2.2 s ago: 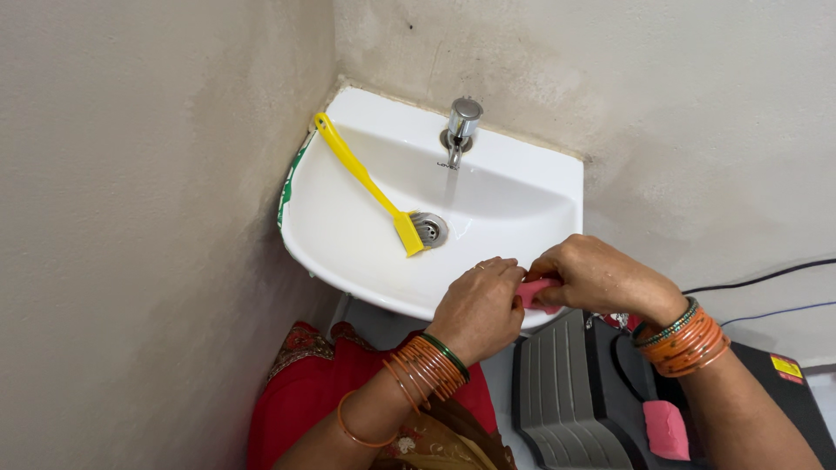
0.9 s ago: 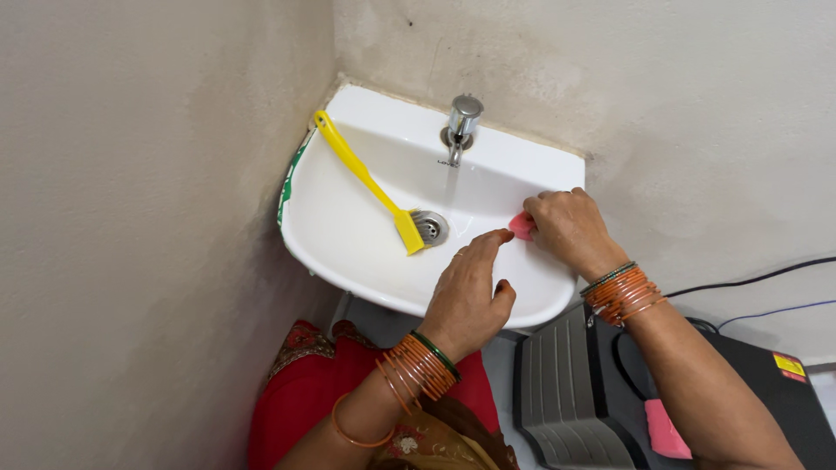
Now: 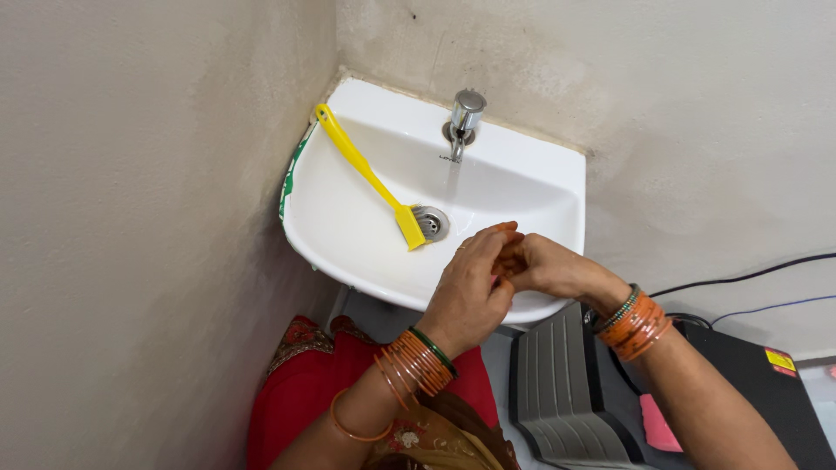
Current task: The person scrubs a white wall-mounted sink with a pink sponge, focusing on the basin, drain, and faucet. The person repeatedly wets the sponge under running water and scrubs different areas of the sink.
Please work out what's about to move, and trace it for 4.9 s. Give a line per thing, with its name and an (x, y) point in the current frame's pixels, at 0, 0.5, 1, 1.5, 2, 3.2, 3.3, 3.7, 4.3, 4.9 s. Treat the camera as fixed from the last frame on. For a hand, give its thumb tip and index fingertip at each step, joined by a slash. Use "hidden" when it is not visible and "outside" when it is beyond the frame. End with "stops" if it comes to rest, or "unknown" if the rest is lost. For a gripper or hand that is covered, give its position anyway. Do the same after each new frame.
pink sponge: (505, 235) (495, 216) (478, 255) (477, 221) (469, 232) (461, 304) (462, 311) (521, 318) (527, 319) (475, 306)
left hand: (502, 281)/(512, 234) (456, 261)/(470, 222) (459, 260)/(467, 224) (453, 259)/(465, 219) (450, 258)/(463, 217) (449, 237)/(463, 215) (450, 237)/(463, 215) (452, 239)/(460, 217) (454, 241)/(462, 217) (432, 253)/(448, 219)
right hand: (502, 292)/(486, 272) (507, 216)/(505, 207) (487, 261)/(487, 247) (485, 229)/(487, 215) (467, 227)/(468, 219) (487, 313)/(455, 298) (484, 319)/(456, 322) (548, 342)/(530, 340) (545, 314)/(525, 314) (484, 306)/(464, 306)

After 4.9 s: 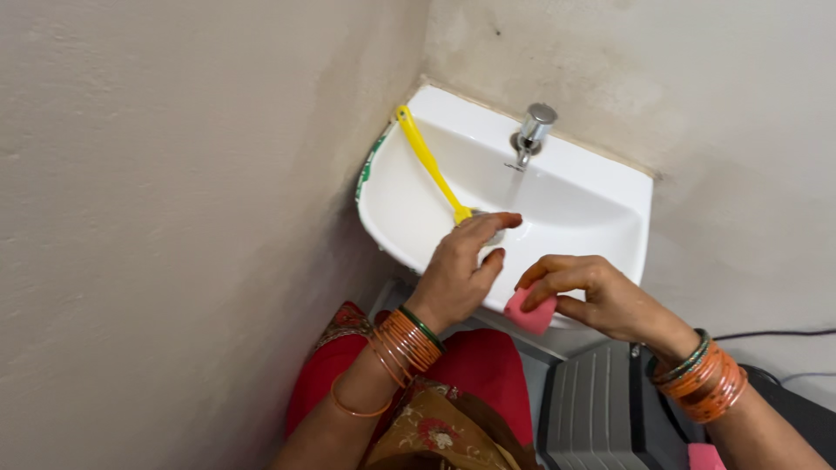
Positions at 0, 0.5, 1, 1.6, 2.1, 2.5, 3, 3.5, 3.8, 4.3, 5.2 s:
pink sponge: (530, 308) (433, 270) (453, 278) (385, 220) (391, 212) (429, 258) (441, 264) (454, 270) (459, 268) (457, 270) (427, 233)
yellow scrub brush: (435, 172) (435, 172) (435, 172) (435, 172) (435, 172) (435, 172) (435, 172) (428, 176) (432, 161) (400, 118) (399, 138)
left hand: (496, 252)/(514, 222) (421, 213)/(429, 187) (384, 214)/(406, 169) (367, 234)/(367, 156) (379, 225)/(364, 158) (400, 216)/(390, 162) (434, 219)/(435, 186) (431, 180)/(428, 180) (422, 155)/(417, 160) (405, 119)/(403, 112) (405, 143)/(404, 136)
right hand: (539, 310)/(520, 307) (443, 270)/(429, 259) (461, 281)/(444, 272) (381, 223)/(385, 210) (399, 214)/(391, 203) (441, 259)/(425, 254) (425, 229)/(425, 220) (465, 272)/(462, 259) (475, 260)/(464, 257) (471, 263)/(451, 257) (438, 235)/(424, 221)

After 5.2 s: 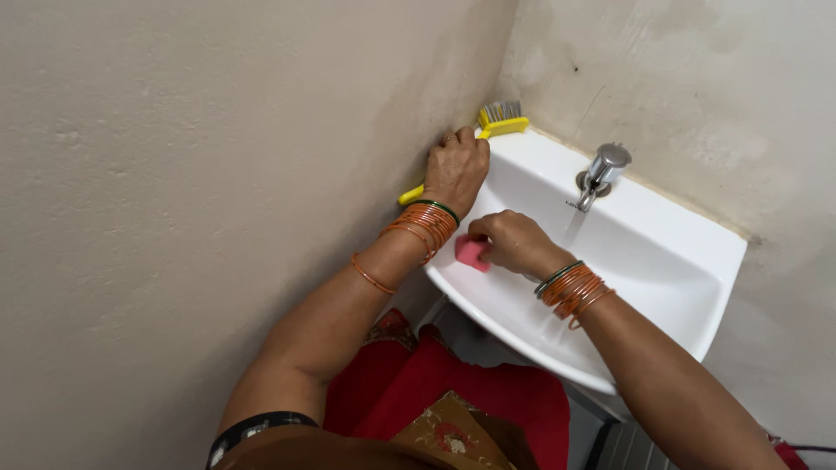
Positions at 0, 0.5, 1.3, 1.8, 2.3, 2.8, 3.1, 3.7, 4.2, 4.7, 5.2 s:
pink sponge: (473, 253) (491, 259) (485, 263) (481, 266) (504, 252) (511, 246) (509, 265) (516, 238) (507, 281) hidden hidden
left hand: (468, 160)/(468, 153) (489, 216)/(492, 204) (493, 213)/(494, 209) (487, 251)/(481, 244) (496, 239)/(500, 233) (508, 242)/(507, 232) (499, 265)/(503, 248) (520, 231)/(512, 222) (501, 278)/(499, 261) (492, 193)/(489, 186) (498, 202)/(496, 198)
right hand: (483, 258)/(472, 241) (493, 256)/(497, 247) (494, 223)/(500, 210) (495, 255)/(492, 250) (516, 239)/(519, 236) (524, 247)/(524, 240) (526, 268)/(527, 259) (524, 232)/(528, 229) (521, 273)/(525, 273) (501, 228)/(500, 220) (534, 233)/(507, 198)

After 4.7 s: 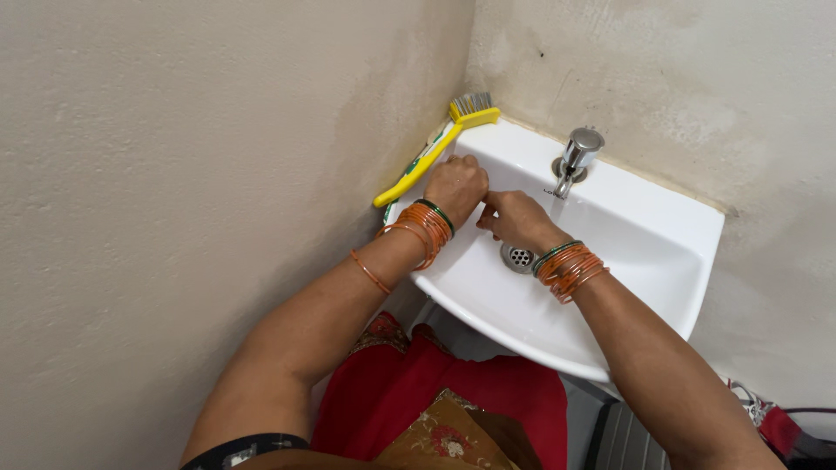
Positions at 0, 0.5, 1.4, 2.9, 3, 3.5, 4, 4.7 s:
pink sponge: hidden hidden (532, 245) (506, 259) (511, 265) (540, 235) (549, 268) (510, 242)
left hand: (470, 187)/(467, 181) (478, 195)/(476, 192) (528, 248)/(536, 235) (499, 261)/(492, 242) (505, 270)/(497, 255) (507, 260)/(508, 241) (508, 262)/(517, 245) (505, 243)/(503, 226)
right hand: (482, 222)/(480, 213) (516, 224)/(486, 191) (549, 248)/(550, 247) (512, 253)/(505, 245) (521, 261)/(508, 254) (554, 239)/(558, 233) (557, 269)/(569, 274) (514, 253)/(511, 231)

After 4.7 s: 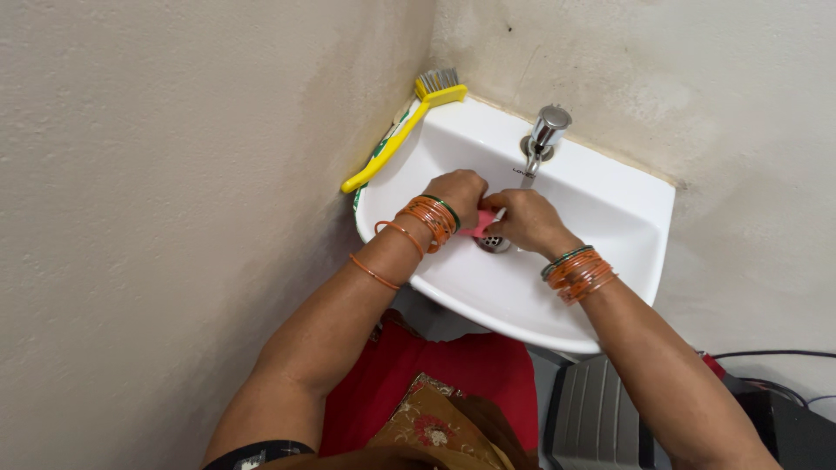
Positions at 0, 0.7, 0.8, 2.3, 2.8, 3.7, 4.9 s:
pink sponge: (482, 223) (507, 263) (516, 214) (475, 251) (469, 253) (531, 245) (486, 171)
left hand: (476, 225)/(474, 207) (497, 260)/(496, 240) (502, 223)/(506, 199) (475, 225)/(477, 224) (468, 241)/(466, 233) (482, 247)/(478, 237) (458, 152)/(451, 138)
right hand: (486, 235)/(482, 212) (519, 250)/(517, 243) (527, 218)/(527, 210) (478, 249)/(490, 251) (481, 257)/(477, 241) (542, 234)/(539, 234) (488, 198)/(485, 190)

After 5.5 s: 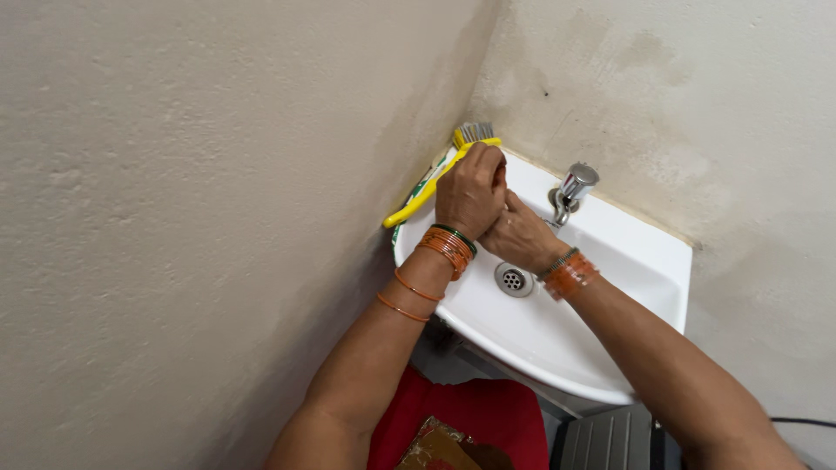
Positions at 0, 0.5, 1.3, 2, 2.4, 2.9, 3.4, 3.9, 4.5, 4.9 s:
pink sponge: hidden hidden (532, 208) (584, 252) (602, 204) (583, 217) (548, 239) (617, 207) (588, 206) (614, 248)
left hand: (501, 171)/(497, 168) (500, 177)/(498, 173) (497, 181)/(497, 178) (497, 184)/(497, 183) (503, 199)/(506, 198) (501, 203)/(504, 202) (501, 205)/(505, 202) (502, 205)/(506, 204) (501, 210)/(505, 211) (501, 210)/(505, 212)
right hand: (491, 232)/(489, 230) (495, 246)/(490, 239) (531, 235)/(522, 229) (596, 276)/(587, 268) (612, 207)/(611, 194) (582, 227)/(593, 216) (554, 243)/(554, 236) (614, 212)/(623, 204) (590, 217)/(592, 203) (624, 256)/(618, 243)

